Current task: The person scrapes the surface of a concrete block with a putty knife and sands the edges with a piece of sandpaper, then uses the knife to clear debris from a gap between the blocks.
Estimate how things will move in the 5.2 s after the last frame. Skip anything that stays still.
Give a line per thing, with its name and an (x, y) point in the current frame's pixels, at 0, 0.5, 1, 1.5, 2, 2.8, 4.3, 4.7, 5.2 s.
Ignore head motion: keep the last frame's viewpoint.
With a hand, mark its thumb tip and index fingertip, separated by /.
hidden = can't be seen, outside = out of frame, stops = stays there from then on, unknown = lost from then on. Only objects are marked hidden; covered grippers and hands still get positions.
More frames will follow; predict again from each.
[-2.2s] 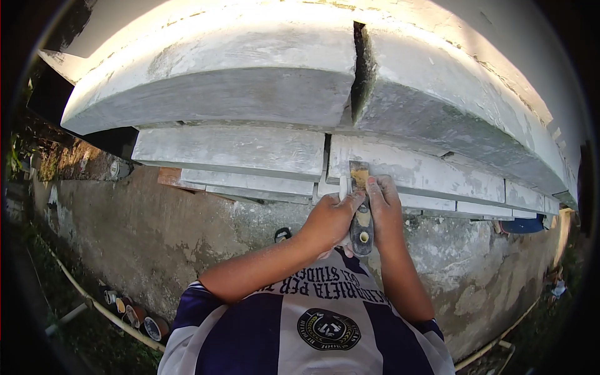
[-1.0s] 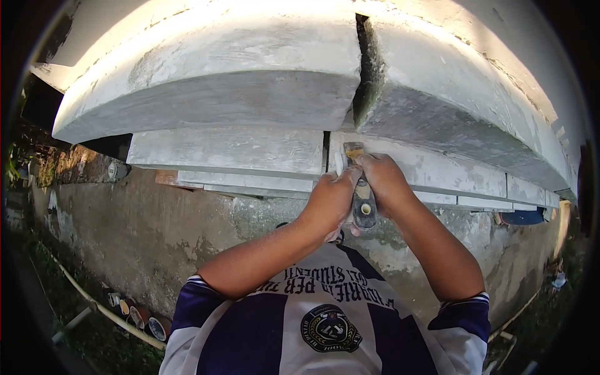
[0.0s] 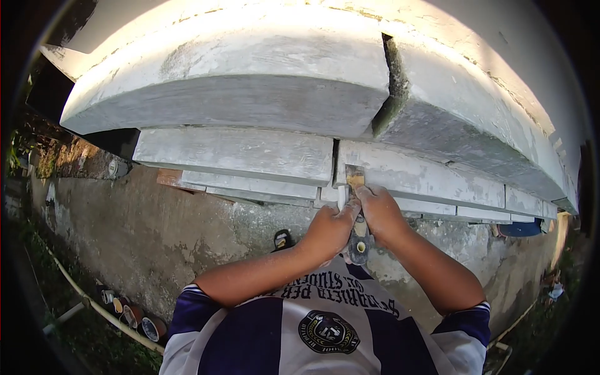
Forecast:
putty knife with dark handle: (358, 214) (355, 206) (350, 187) (349, 184) (349, 193) (359, 200) (364, 226) (367, 225) (356, 219)
folded white sandpaper: (341, 197) (337, 189) (331, 169) (330, 166) (329, 176) (343, 182) (348, 208) (350, 207) (338, 203)
left hand: (356, 199)/(357, 213) (350, 191)/(356, 206) (348, 177)/(354, 193) (348, 170)/(355, 187) (348, 179)/(353, 198) (358, 189)/(361, 206) (363, 206)/(367, 218) (365, 207)/(370, 219) (353, 207)/(357, 223)
right hand: (359, 187)/(355, 198) (354, 180)/(348, 190) (351, 165)/(343, 177) (351, 163)/(343, 172) (349, 168)/(340, 178) (363, 177)/(353, 181) (369, 194)/(359, 197) (369, 194)/(362, 195) (359, 188)/(351, 191)

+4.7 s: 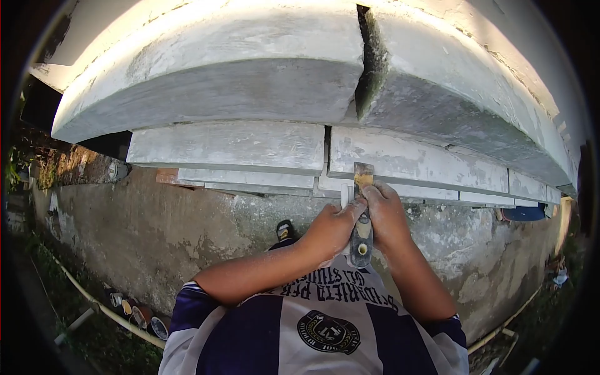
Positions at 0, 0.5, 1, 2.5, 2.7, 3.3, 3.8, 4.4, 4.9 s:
putty knife with dark handle: (363, 215) (351, 209) (344, 209) (353, 226) (353, 218) (345, 226) (350, 223) (347, 215) (342, 204)
folded white sandpaper: (344, 197) (332, 192) (323, 193) (334, 213) (332, 204) (325, 209) (331, 209) (326, 200) (321, 185)
left hand: (360, 197)/(366, 208) (347, 196)/(353, 213) (338, 196)/(345, 210) (351, 218)/(354, 228) (347, 211)/(355, 219) (341, 213)/(348, 224) (347, 214)/(353, 224) (342, 203)/(348, 215) (339, 186)/(345, 196)
right hand: (364, 182)/(357, 183) (353, 177)/(345, 180) (345, 179)/(336, 180) (351, 194)/(345, 196) (347, 185)/(340, 186) (341, 191)/(335, 195) (345, 189)/(338, 187) (341, 180)/(332, 180) (342, 171)/(331, 177)

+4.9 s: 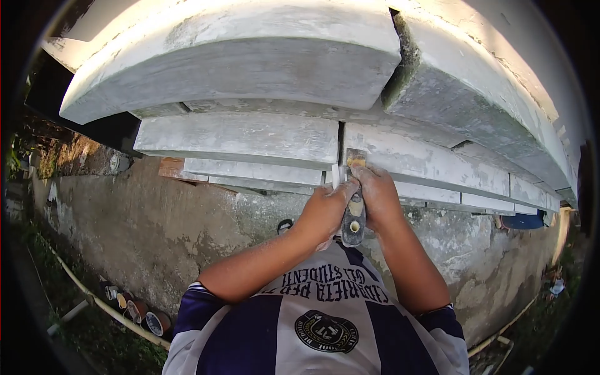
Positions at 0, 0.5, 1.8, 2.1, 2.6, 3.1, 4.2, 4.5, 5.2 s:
putty knife with dark handle: (355, 196) (360, 192) (379, 204) (393, 197) (394, 185) (394, 183) (392, 189) (390, 205) (391, 187)
folded white sandpaper: (336, 176) (340, 173) (364, 184) (379, 178) (378, 164) (377, 162) (377, 172) (377, 190) (377, 169)
left hand: (353, 178)/(359, 189) (356, 173)/(361, 185) (379, 191)/(380, 207) (391, 178)/(391, 200) (391, 166)/(390, 184) (389, 172)/(389, 188) (389, 179)/(391, 195) (388, 189)/(388, 199) (386, 173)/(388, 193)
right hand: (356, 165)/(345, 170) (358, 159)/(350, 164) (378, 170)/(369, 177) (391, 165)/(381, 169) (391, 152)/(382, 162) (390, 155)/(383, 165) (388, 158)/(384, 175) (387, 167)/(389, 177) (384, 155)/(381, 169)

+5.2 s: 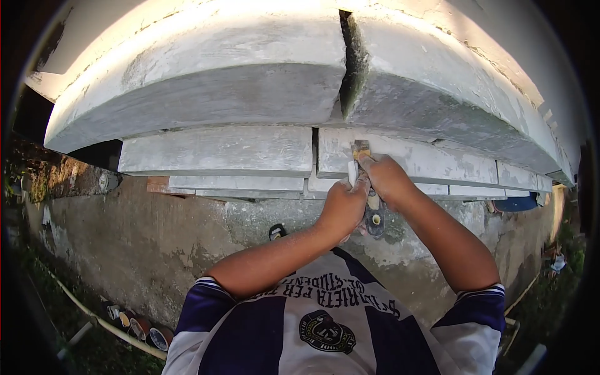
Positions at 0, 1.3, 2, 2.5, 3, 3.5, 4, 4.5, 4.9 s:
putty knife with dark handle: (369, 189) (366, 195) (363, 177) (360, 190) (357, 204) (356, 196) (351, 181) (338, 173) (336, 174)
folded white sandpaper: (352, 172) (350, 179) (343, 157) (342, 171) (339, 185) (338, 180) (332, 166) (316, 155) (314, 158)
left hand: (363, 177)/(367, 196) (363, 182)/(363, 199) (357, 162)/(363, 176) (357, 178)/(360, 189) (354, 187)/(359, 200) (351, 186)/(355, 200) (344, 170)/(350, 182) (333, 169)/(336, 183) (331, 163)/(337, 182)
right hand: (360, 157)/(359, 172) (358, 161)/(355, 176) (356, 144)/(350, 162) (355, 156)/(351, 169) (349, 160)/(345, 175) (348, 164)/(347, 179) (347, 152)/(343, 169) (330, 151)/(331, 166) (328, 144)/(327, 163)

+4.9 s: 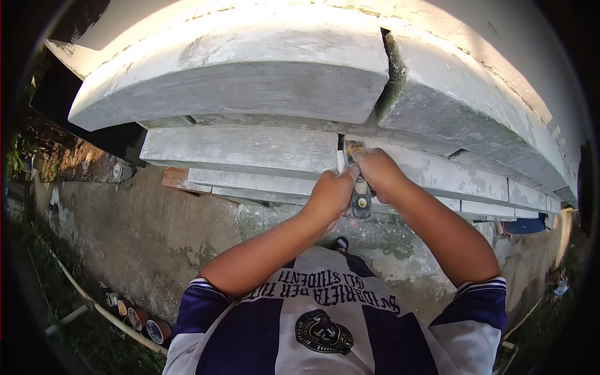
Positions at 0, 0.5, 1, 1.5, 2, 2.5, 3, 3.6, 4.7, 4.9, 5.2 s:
putty knife with dark handle: (359, 179) (356, 193) (354, 215) (360, 219) (391, 213) (409, 211) (405, 203) (401, 207) (398, 203) (400, 199) (400, 211)
folded white sandpaper: (340, 161) (340, 175) (339, 193) (348, 198) (377, 196) (396, 190) (391, 182) (388, 189) (387, 183) (387, 176) (388, 195)
left hand: (357, 167)/(360, 186) (352, 181)/(356, 196) (355, 198)/(357, 211) (360, 205)/(357, 220) (394, 202)/(390, 216) (411, 189)/(408, 208) (405, 190)/(404, 204) (399, 192)/(398, 210) (395, 190)/(396, 207) (398, 181)/(400, 199) (400, 196)/(398, 212)
right hand: (353, 150)/(351, 169) (354, 163)/(352, 178) (356, 180)/(348, 192) (363, 184)/(354, 190) (399, 183)/(385, 187) (406, 181)/(395, 189) (405, 173)/(395, 182) (401, 176)/(393, 185) (398, 176)/(393, 182) (396, 170)/(390, 177) (397, 180)/(393, 187)

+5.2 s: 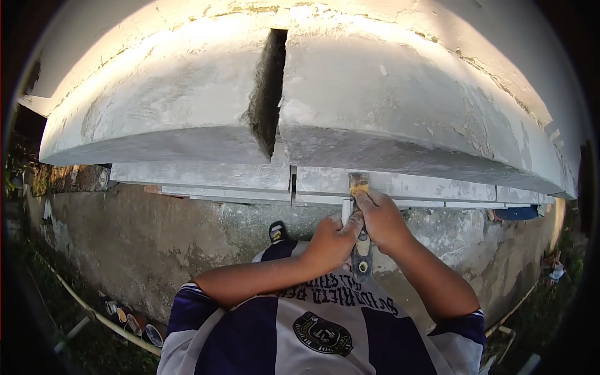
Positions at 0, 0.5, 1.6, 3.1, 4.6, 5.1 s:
putty knife with dark handle: (361, 227) (362, 212) (351, 224) (357, 228) (362, 216) (359, 205)
folded white sandpaper: (346, 211) (344, 190) (334, 206) (340, 206) (344, 196) (337, 183)
left hand: (358, 213)/(358, 229) (356, 193)/(358, 219) (346, 211)/(347, 229) (353, 206)/(353, 227) (354, 194)/(356, 216) (350, 191)/(357, 206)
right hand: (359, 192)/(356, 198) (356, 176)/(351, 186) (346, 190)/(345, 197) (353, 190)/(345, 198) (356, 178)/(347, 188) (350, 170)/(342, 182)

